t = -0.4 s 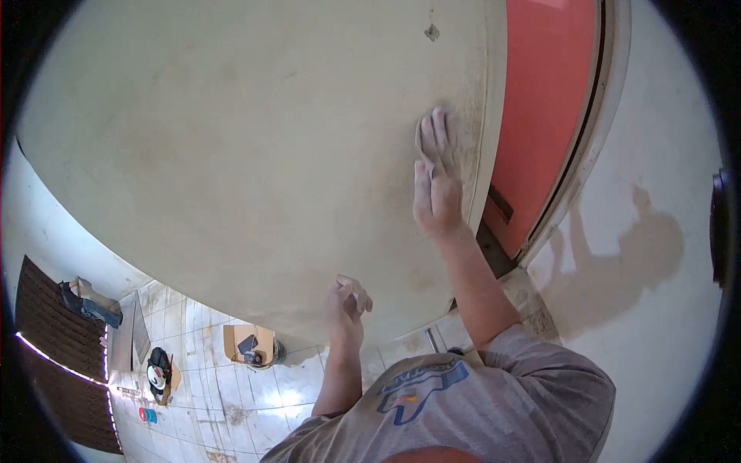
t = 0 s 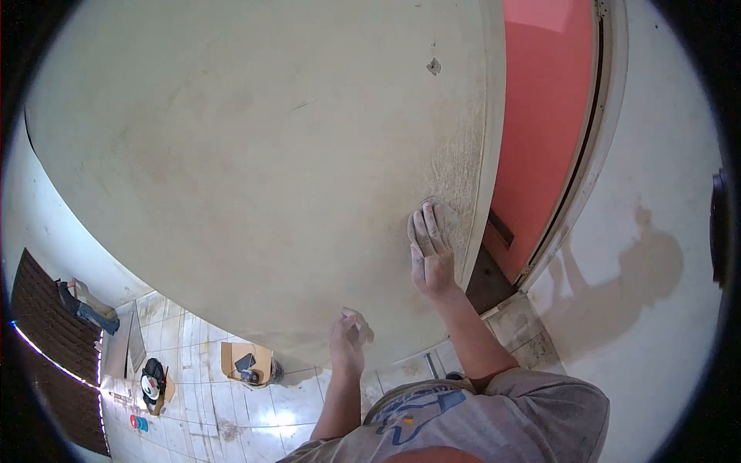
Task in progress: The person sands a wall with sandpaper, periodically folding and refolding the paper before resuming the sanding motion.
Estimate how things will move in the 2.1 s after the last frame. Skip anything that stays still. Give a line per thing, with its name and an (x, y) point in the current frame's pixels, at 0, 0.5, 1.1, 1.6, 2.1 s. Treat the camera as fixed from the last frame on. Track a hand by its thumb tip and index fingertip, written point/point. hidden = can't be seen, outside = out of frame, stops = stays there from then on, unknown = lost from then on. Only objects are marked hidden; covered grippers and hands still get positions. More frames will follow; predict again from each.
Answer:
folded sandpaper: (426, 227) (424, 189) (439, 190) (424, 223) (411, 206)
left hand: (348, 315)/(355, 322) (349, 318)/(355, 319) (336, 326)/(342, 325) (343, 317)/(347, 319) (354, 306)/(356, 304)
right hand: (417, 240)/(410, 214) (414, 212)/(414, 176) (429, 199)/(434, 163) (415, 234)/(423, 202) (401, 223)/(406, 188)

